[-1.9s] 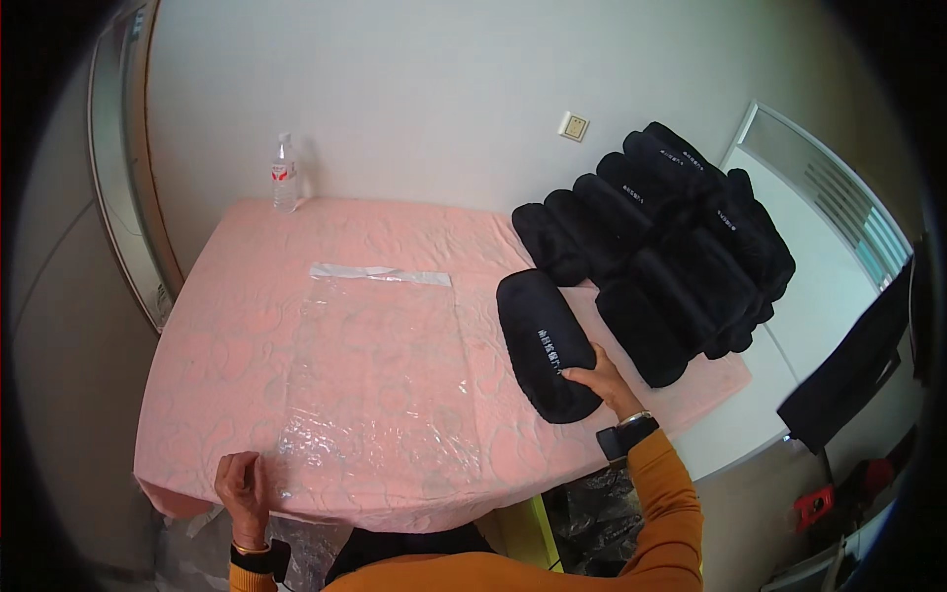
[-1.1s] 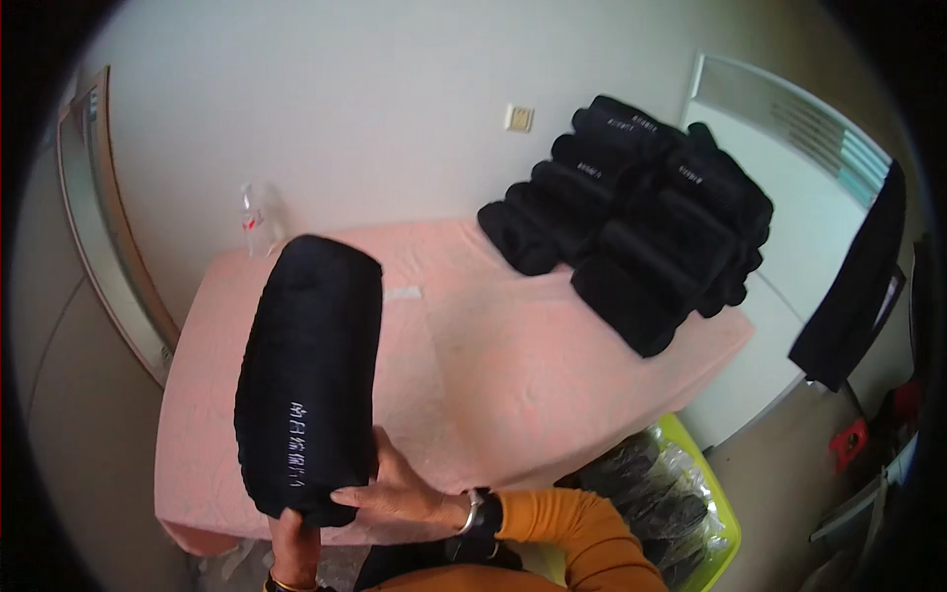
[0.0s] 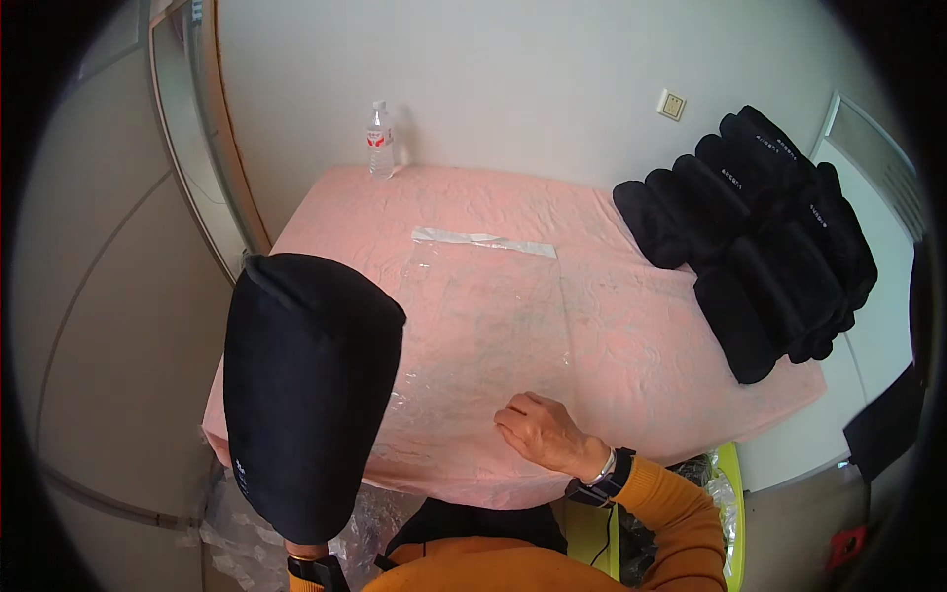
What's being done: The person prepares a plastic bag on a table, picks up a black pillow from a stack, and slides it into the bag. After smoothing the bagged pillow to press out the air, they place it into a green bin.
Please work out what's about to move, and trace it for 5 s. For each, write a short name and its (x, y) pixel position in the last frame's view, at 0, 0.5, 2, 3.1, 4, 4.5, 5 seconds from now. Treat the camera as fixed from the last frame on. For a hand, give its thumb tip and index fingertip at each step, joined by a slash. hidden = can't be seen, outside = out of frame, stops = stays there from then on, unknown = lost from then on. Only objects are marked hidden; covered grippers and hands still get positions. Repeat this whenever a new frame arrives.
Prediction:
black cylindrical pillow: (308, 388) (335, 411) (394, 378) (454, 335) (458, 344) (468, 345) (468, 345)
clear plastic bag with white strip: (476, 352) (476, 338) (452, 354) (455, 343) (446, 355) (453, 360) (457, 354)
left hand: (265, 496)/(274, 475) (262, 504)/(278, 479) (315, 439)/(328, 423) (377, 345)/(394, 343) (323, 339)/(322, 319) (344, 437)/(317, 384) (328, 405)/(301, 366)
right hand: (503, 431)/(504, 423) (471, 420)/(476, 415) (402, 410)/(395, 401) (526, 309)/(529, 256) (527, 373)/(523, 302) (564, 382)/(586, 304) (593, 395)/(585, 394)

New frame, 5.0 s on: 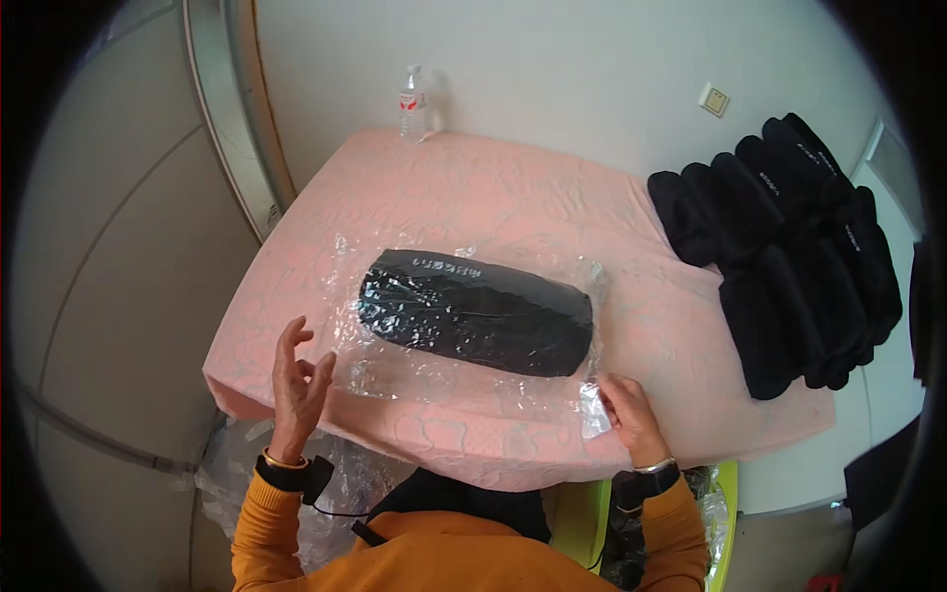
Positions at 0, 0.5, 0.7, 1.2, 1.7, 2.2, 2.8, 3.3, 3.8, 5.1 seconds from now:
black cylindrical pillow: (475, 312) (475, 312) (475, 312) (475, 312) (475, 312) (485, 324) (485, 326) (485, 326) (486, 321) (502, 323)
clear plastic bag with white strip: (466, 323) (468, 324) (466, 325) (460, 326) (465, 319) (469, 352) (479, 341) (479, 349) (479, 345) (475, 311)
left hand: (327, 360)/(303, 318) (325, 352)/(309, 315) (323, 350)/(308, 314) (459, 418)/(471, 393) (360, 413)/(370, 386) (445, 502)/(457, 487) (382, 317)/(377, 308) (376, 316)/(374, 312) (363, 321)/(361, 325) (385, 353)/(413, 303)
right hand: (600, 383)/(592, 382) (590, 371)/(582, 369) (610, 370)/(605, 367) (550, 414)/(544, 397) (598, 385)/(588, 364) (453, 380)/(447, 308) (553, 252)/(558, 223) (543, 219)/(545, 230) (568, 213)/(573, 207) (490, 377)/(476, 359)

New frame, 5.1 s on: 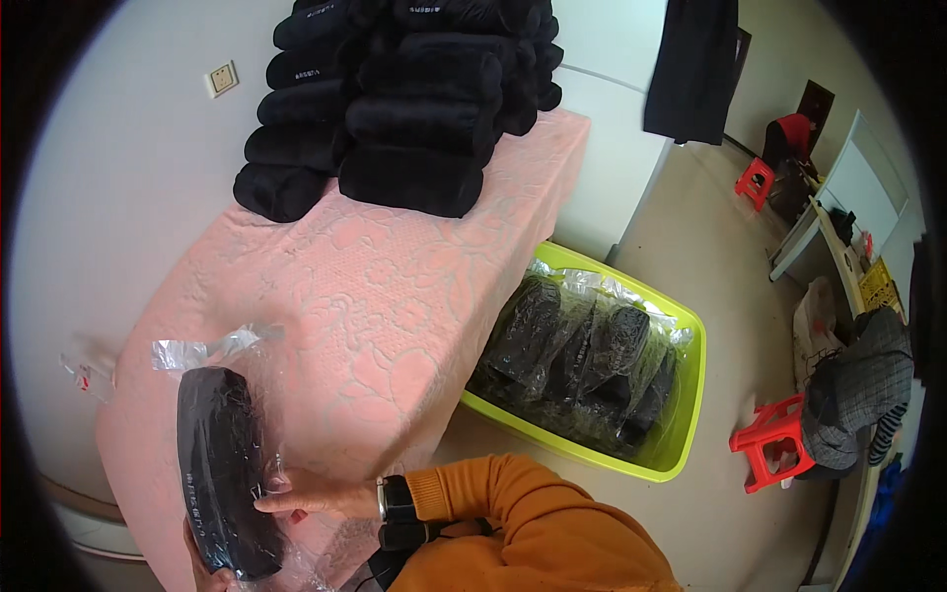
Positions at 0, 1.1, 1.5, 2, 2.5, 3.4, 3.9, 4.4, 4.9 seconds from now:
black cylindrical pillow: (225, 471) (572, 344) (521, 313) (504, 307) (492, 351) (506, 330) hidden hidden hidden
clear plastic bag with white strip: (234, 462) (571, 344) (525, 314) (507, 308) (494, 352) (510, 330) hidden hidden hidden
left hand: (222, 567)/(195, 523) (344, 497)/(285, 429) (340, 499)/(301, 448) (340, 502)/(305, 454) (365, 511)/(335, 472) (336, 519)/(312, 484) unknown
right hand: (261, 508)/(261, 494) (568, 390)/(578, 366) (508, 324)/(535, 310) (492, 316)/(527, 294) (490, 309)/(498, 295) (527, 294)/(530, 279) (389, 323)/(381, 292) (397, 328)/(392, 291) (400, 329)/(395, 293)

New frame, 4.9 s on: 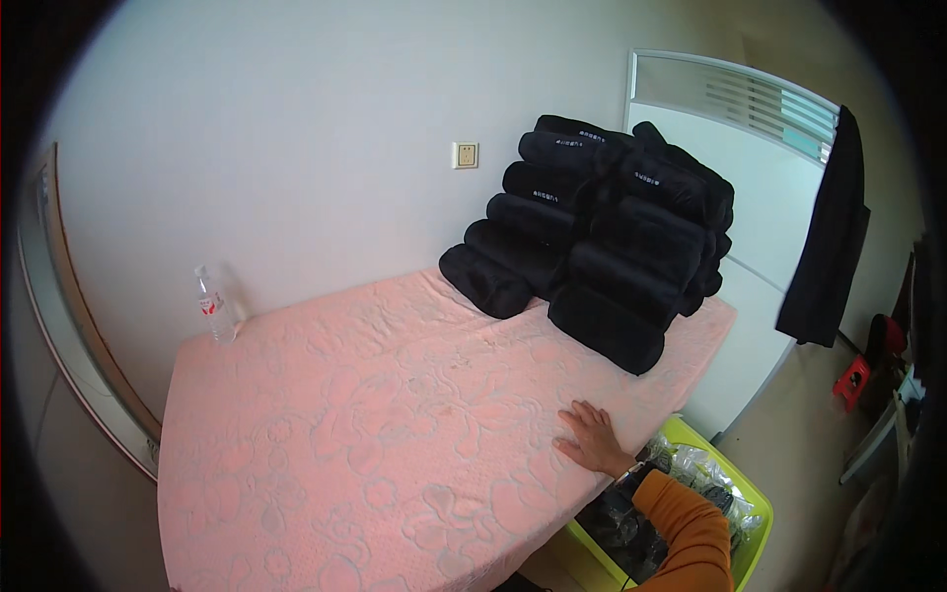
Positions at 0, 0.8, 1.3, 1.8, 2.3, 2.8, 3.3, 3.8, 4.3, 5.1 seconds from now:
clear plastic bag with white strip: hidden hidden hidden hidden hidden outside outside outside (308, 509) (297, 455)
left hand: outside (163, 580)/(173, 566) outside outside outside outside outside outside (377, 576)/(364, 553) (296, 563)/(284, 532)
right hand: (558, 444)/(565, 413) (557, 442)/(564, 413) (576, 436)/(575, 408) (586, 403)/(581, 383) (588, 397)/(586, 378) unknown

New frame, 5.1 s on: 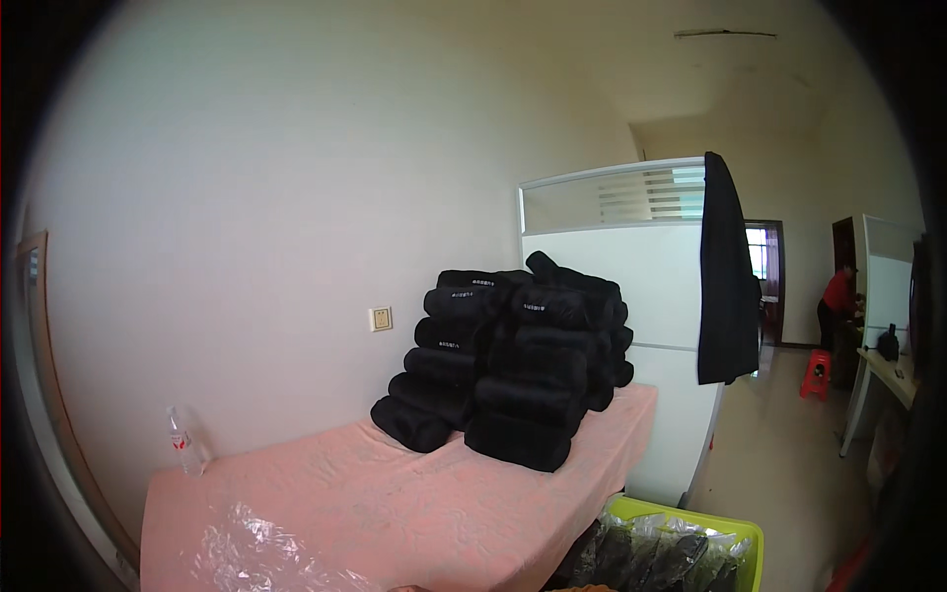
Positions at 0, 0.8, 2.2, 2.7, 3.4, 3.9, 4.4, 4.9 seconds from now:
clear plastic bag with white strip: (266, 559) outside outside (368, 585) (332, 584) outside outside outside
right hand: outside outside (404, 583)/(403, 582) (406, 540)/(405, 542) (425, 560)/(412, 555) (435, 563)/(426, 551) (425, 568)/(421, 570) (437, 548)/(440, 559)

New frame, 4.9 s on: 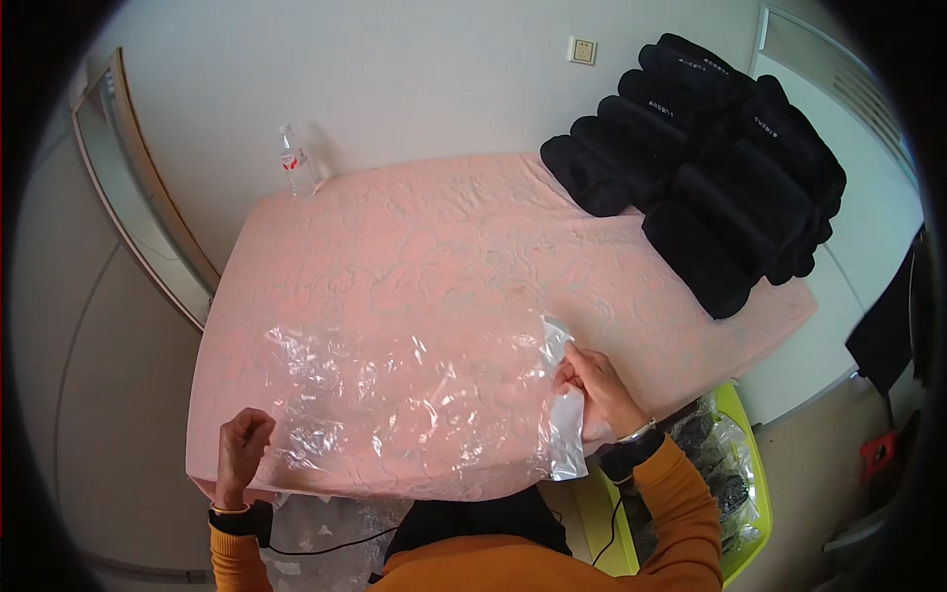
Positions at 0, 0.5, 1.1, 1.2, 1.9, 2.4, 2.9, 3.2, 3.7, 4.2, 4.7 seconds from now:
clear plastic bag with white strip: (417, 400) (411, 403) (402, 401) (398, 403) (422, 377) (423, 390) (424, 389) (431, 384) (433, 388) (437, 388) (418, 362)
left hand: (270, 426)/(267, 424) (246, 350)/(275, 348) (230, 361)/(255, 369) (217, 358)/(242, 369) (270, 414)/(271, 405) (279, 425)/(278, 418) (277, 434)/(270, 416) (384, 490)/(389, 468) (386, 468)/(398, 449) (402, 480)/(401, 457) (395, 466)/(405, 470)
right hand: (566, 350)/(562, 365) (559, 323)/(543, 334) (552, 321)/(542, 318) (545, 327)/(536, 321) (558, 310)/(548, 315) (552, 351)/(558, 317) (511, 462)/(504, 405) (488, 469)/(484, 417) (573, 336)/(584, 308) (567, 339)/(562, 344) (529, 365)/(514, 374)

